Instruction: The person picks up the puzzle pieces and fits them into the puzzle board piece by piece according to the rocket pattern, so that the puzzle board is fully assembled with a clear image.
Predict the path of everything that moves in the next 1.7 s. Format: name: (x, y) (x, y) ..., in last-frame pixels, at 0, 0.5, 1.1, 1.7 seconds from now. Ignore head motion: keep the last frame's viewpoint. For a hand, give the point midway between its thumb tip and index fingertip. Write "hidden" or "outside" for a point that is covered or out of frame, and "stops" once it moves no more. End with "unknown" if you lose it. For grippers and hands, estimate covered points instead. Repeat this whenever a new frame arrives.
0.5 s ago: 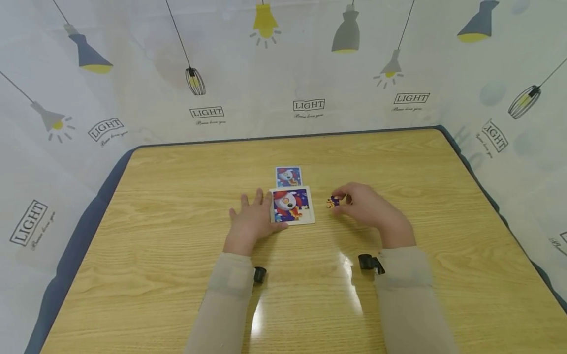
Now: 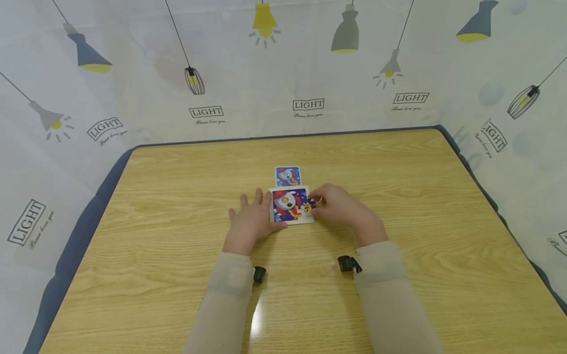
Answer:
small colorful jigsaw puzzle piece: (309, 206) (301, 211) stops

